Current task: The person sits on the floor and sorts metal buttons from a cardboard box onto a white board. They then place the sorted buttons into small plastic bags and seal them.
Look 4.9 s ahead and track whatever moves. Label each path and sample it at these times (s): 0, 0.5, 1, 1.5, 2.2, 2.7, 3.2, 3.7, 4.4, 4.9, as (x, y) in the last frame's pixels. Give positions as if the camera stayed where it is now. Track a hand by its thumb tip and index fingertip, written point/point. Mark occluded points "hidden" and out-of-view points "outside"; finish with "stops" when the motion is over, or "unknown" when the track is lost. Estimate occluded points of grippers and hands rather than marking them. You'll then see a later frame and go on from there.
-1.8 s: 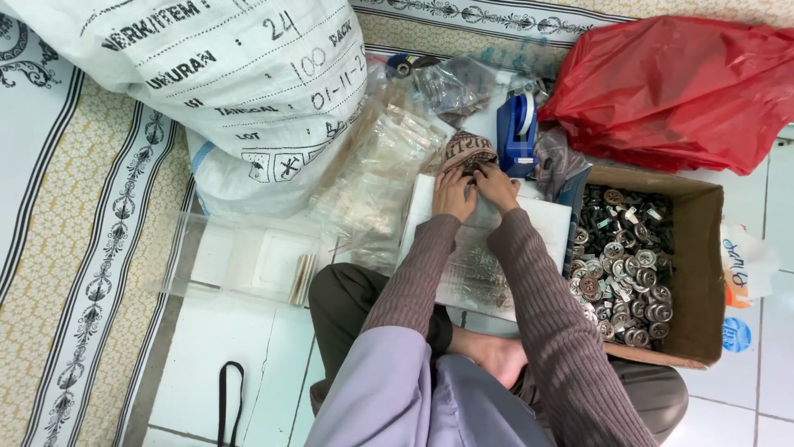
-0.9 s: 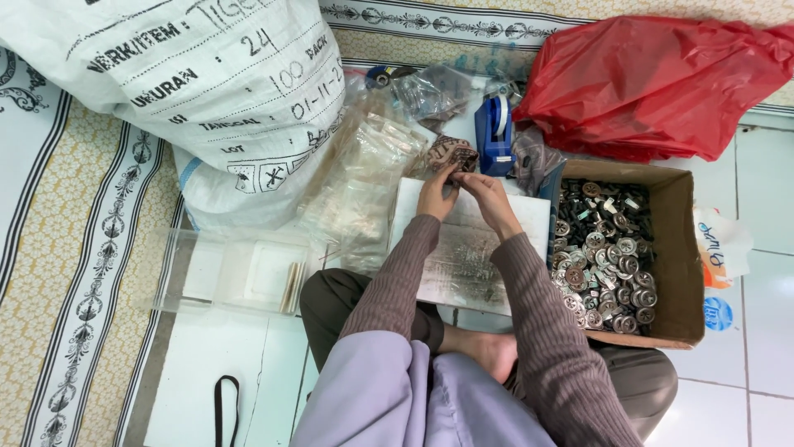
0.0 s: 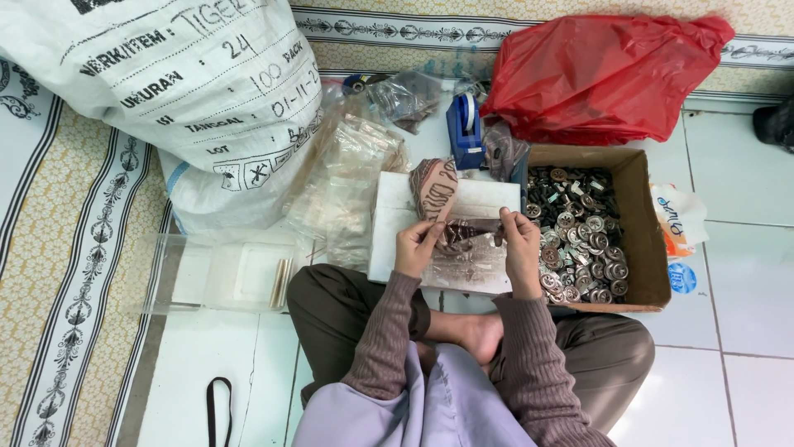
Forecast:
brown patterned cloth: (440, 205) (443, 222) (443, 227) (441, 217) (440, 216) (438, 220) stops
left hand: (444, 223)/(447, 231) (439, 236)/(450, 242) (445, 249)/(448, 247) (458, 272)/(465, 240) (459, 264)/(460, 241) (461, 267)/(462, 271) (455, 261)/(456, 258) (450, 257)/(453, 249) (451, 259)/(455, 250) (436, 245)/(437, 247)
right hand: (504, 211)/(498, 229) (481, 259)/(494, 200) (489, 239)/(480, 268) (472, 255)/(475, 265) (476, 256)/(468, 258) (476, 261)/(474, 263) (472, 272)/(467, 260) (462, 260)/(459, 261) (464, 257)/(469, 250) (494, 238)/(496, 217)

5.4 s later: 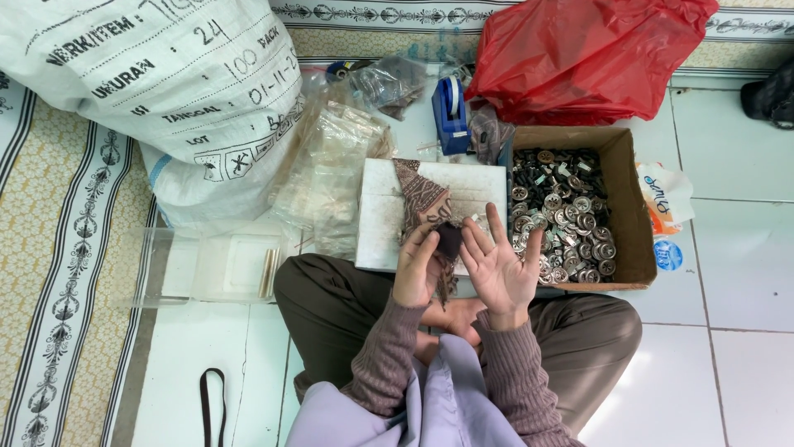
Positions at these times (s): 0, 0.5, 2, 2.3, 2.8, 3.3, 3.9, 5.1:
left hand: (432, 234)/(442, 226) (454, 242)/(451, 222) (422, 235)/(438, 236) (423, 234)/(432, 219) (434, 241)/(434, 227) (438, 244)/(444, 262) (425, 235)/(434, 256) (425, 248)/(448, 247)
right hand: (542, 233)/(490, 206) (562, 255)/(503, 208) (550, 273)/(485, 219) (552, 274)/(482, 226) (554, 268)/(482, 224) (550, 266)/(481, 228) (472, 215)/(466, 233) (539, 241)/(480, 218)

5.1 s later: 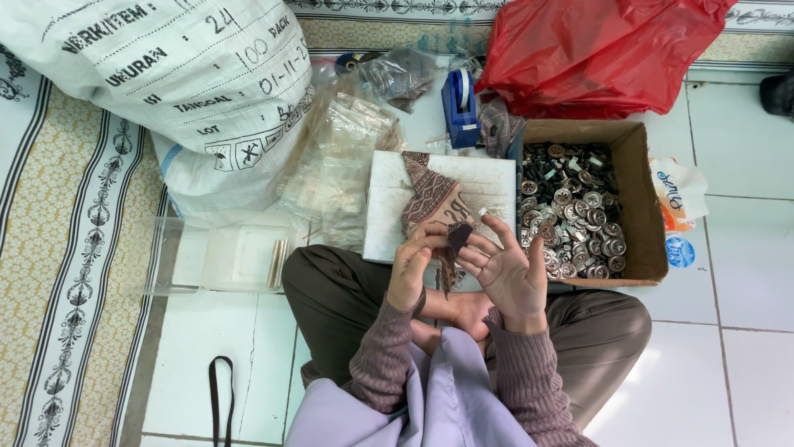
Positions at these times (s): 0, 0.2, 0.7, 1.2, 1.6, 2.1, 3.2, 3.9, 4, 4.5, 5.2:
brown patterned cloth: (435, 209) (436, 206) (438, 206) (439, 205) (433, 203) (433, 204) (438, 209) (437, 212) (438, 211) (436, 208) (468, 216)
left hand: (430, 246)/(454, 245) (450, 241)/(454, 230) (454, 241)/(457, 222) (453, 241)/(459, 234) (441, 228)/(452, 230) (456, 232)/(460, 213) (460, 235)/(468, 220) (456, 228)/(450, 228) (460, 229)/(455, 233) (451, 236)/(442, 235) (364, 235)/(427, 193)
right hand: (546, 240)/(487, 216) (552, 246)/(489, 219) (548, 248)/(485, 224) (542, 251)/(482, 227) (529, 256)/(473, 231) (511, 259)/(461, 241) (468, 237)/(478, 253) (491, 221)/(476, 239) (493, 222)/(481, 241) (472, 236)/(468, 241) (531, 221)/(516, 226)

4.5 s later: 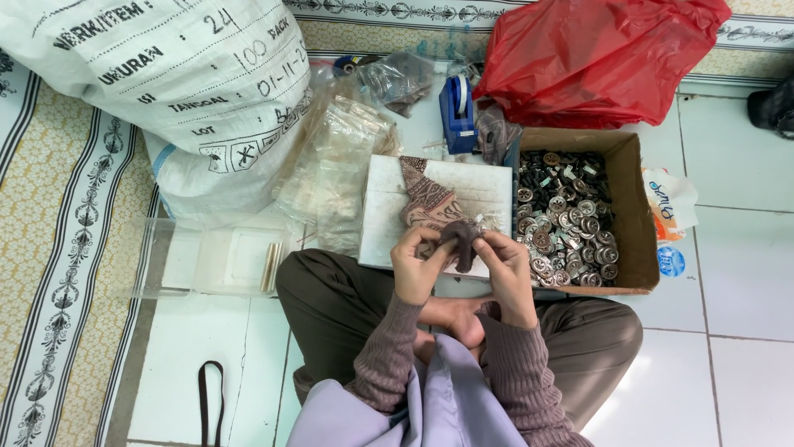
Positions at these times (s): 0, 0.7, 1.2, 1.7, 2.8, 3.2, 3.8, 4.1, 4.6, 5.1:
brown patterned cloth: (437, 211) (469, 220) (433, 204) (433, 208) (429, 207) (451, 214) (433, 211) (439, 214) (442, 212) (437, 218)
left hand: (451, 239)/(442, 237) (365, 237)/(428, 196) (384, 251)/(440, 208) (415, 275)/(459, 214) (399, 287)/(449, 211) (403, 256)/(459, 220) (418, 254)/(464, 229) (417, 264)/(480, 245) (464, 239)/(462, 216) (439, 239)/(450, 232)
right hand: (472, 239)/(468, 244) (531, 225)/(516, 230) (465, 233)/(464, 213) (487, 220)/(468, 226) (483, 226)/(474, 232) (512, 215)/(491, 228) (463, 229)/(462, 228) (493, 218)/(479, 243) (488, 236)/(476, 243) (483, 241)/(470, 245)

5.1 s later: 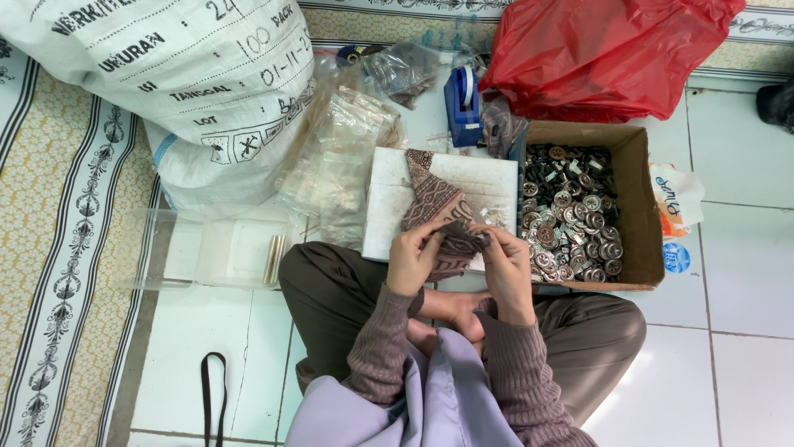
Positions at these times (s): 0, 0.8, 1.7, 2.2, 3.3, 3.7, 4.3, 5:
brown patterned cloth: (438, 211) (436, 218) (433, 152) (421, 141) (407, 119) stops
round metal button: hidden hidden hidden hidden hidden hidden (546, 221) (514, 208)
left hand: (439, 232)/(450, 226) (429, 240)/(439, 229) (422, 167)/(422, 142) (410, 153)/(406, 142) (529, 248)/(532, 217) (519, 237)/(520, 229) (547, 225)/(542, 221) (505, 209)/(512, 203)
right hand: (484, 234)/(471, 239) (469, 250)/(476, 211) (462, 161)/(459, 147) (443, 185)/(442, 164) (530, 253)/(552, 229) (539, 241)/(542, 236) (550, 230)/(555, 226) (523, 212)/(529, 205)

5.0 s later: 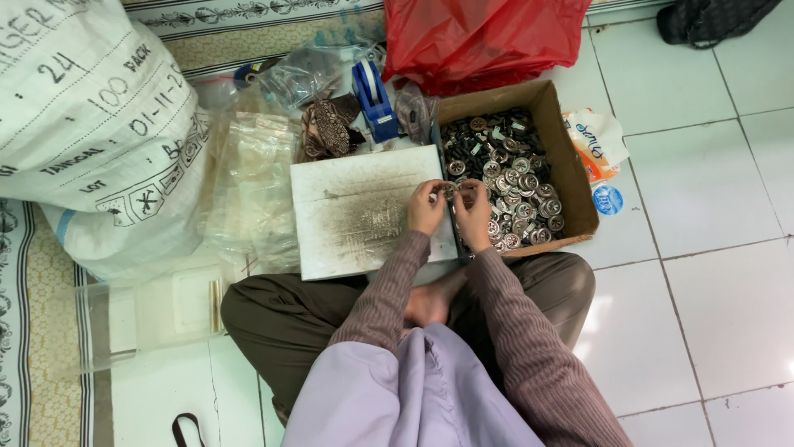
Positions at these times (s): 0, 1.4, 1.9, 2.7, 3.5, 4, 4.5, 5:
round metal button: (449, 187) (410, 182) stops
round metal button: hidden hidden hidden (497, 191) (494, 190) (394, 182) stops
left hand: (440, 191)/(445, 183) (435, 206)/(439, 193) (474, 225)/(471, 209) (493, 195)/(489, 192) (486, 195)/(494, 186) (390, 192)/(393, 175) (401, 202)/(404, 189) (402, 201)/(405, 186)
right hand: (457, 190)/(461, 182) (476, 193)/(476, 173) (477, 226)/(482, 208) (503, 195)/(503, 191) (498, 192)/(498, 183) (402, 204)/(408, 181) stops

